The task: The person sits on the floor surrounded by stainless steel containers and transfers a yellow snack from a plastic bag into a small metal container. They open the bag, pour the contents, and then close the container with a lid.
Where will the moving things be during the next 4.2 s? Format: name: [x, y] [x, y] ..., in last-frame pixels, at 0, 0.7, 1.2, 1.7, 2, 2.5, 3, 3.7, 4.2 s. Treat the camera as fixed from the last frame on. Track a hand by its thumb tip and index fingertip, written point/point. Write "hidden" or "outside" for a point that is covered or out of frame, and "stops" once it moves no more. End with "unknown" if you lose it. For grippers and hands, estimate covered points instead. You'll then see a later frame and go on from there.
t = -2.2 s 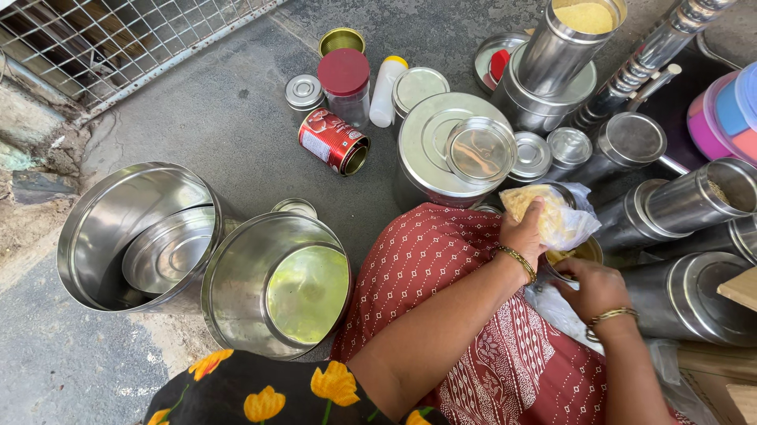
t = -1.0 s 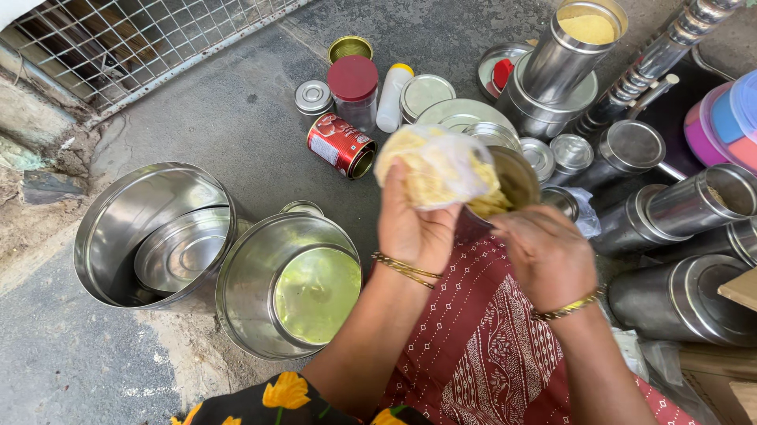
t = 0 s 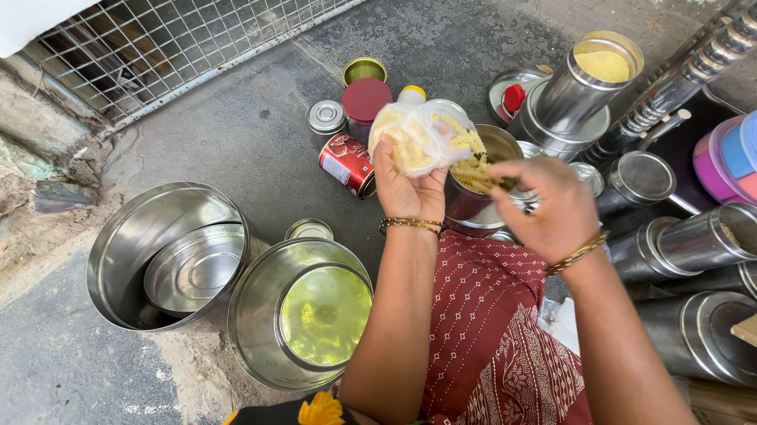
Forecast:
clear plastic bag of yellow snack: [420, 138] [424, 125] [422, 115] [425, 120] [428, 126] [424, 126] [427, 123] [438, 123] [424, 124]
left hand: [380, 139]/[400, 118] [385, 121]/[403, 101] [389, 114]/[407, 96] [389, 118]/[409, 96] [394, 118]/[418, 100] [385, 116]/[403, 102] [390, 115]/[402, 97] [409, 113]/[417, 96] [382, 114]/[393, 101]
right hand: [495, 191]/[496, 169] [487, 137]/[481, 122] [474, 139]/[481, 120] [483, 137]/[482, 124] [479, 137]/[481, 137] [501, 138]/[496, 134] [493, 145]/[491, 135] [475, 164]/[483, 135] [508, 139]/[512, 119]

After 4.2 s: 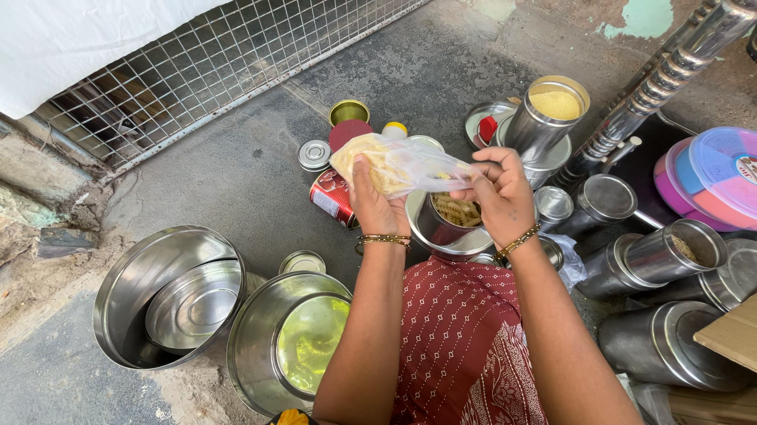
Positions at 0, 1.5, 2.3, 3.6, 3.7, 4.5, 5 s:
clear plastic bag of yellow snack: [396, 165] [388, 162] [389, 162] [414, 167] [415, 168] [422, 170] [393, 170]
left hand: [356, 159]/[367, 144] [348, 160]/[370, 139] [348, 163]/[363, 142] [394, 169]/[402, 151] [397, 169]/[403, 151] [386, 169]/[394, 154] [346, 181]/[349, 165]
right hand: [474, 176]/[476, 158] [455, 189]/[457, 177] [464, 173]/[465, 167] [434, 184]/[431, 156] [433, 184]/[430, 154] [448, 183]/[447, 167] [474, 186]/[472, 176]

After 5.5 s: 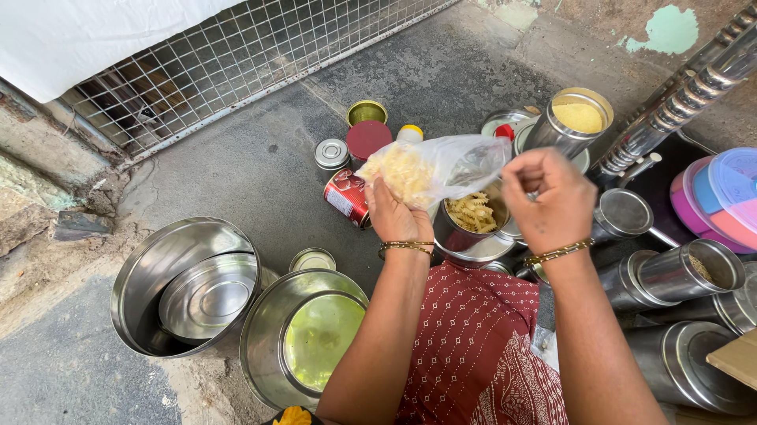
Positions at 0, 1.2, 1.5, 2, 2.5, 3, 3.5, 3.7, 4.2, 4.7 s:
clear plastic bag of yellow snack: [426, 170] [430, 181] [418, 176] [428, 179] [432, 184] [434, 184] [431, 186] [428, 183] [426, 185] [424, 191]
left hand: [376, 178]/[379, 162] [404, 173]/[400, 172] [383, 173]/[379, 173] [400, 173]/[394, 172] [412, 178]/[407, 178] [413, 178]/[407, 178] [408, 177]/[398, 176] [397, 175]/[388, 176] [391, 178]/[383, 175] [401, 182]/[395, 176]
right hand: [502, 172]/[507, 168] [454, 188]/[455, 167] [485, 179]/[489, 161] [464, 188]/[464, 173] [443, 196]/[447, 180] [448, 198]/[450, 175] [456, 196]/[460, 185] [487, 187]/[491, 177] [481, 187]/[485, 177] [441, 216]/[446, 184]

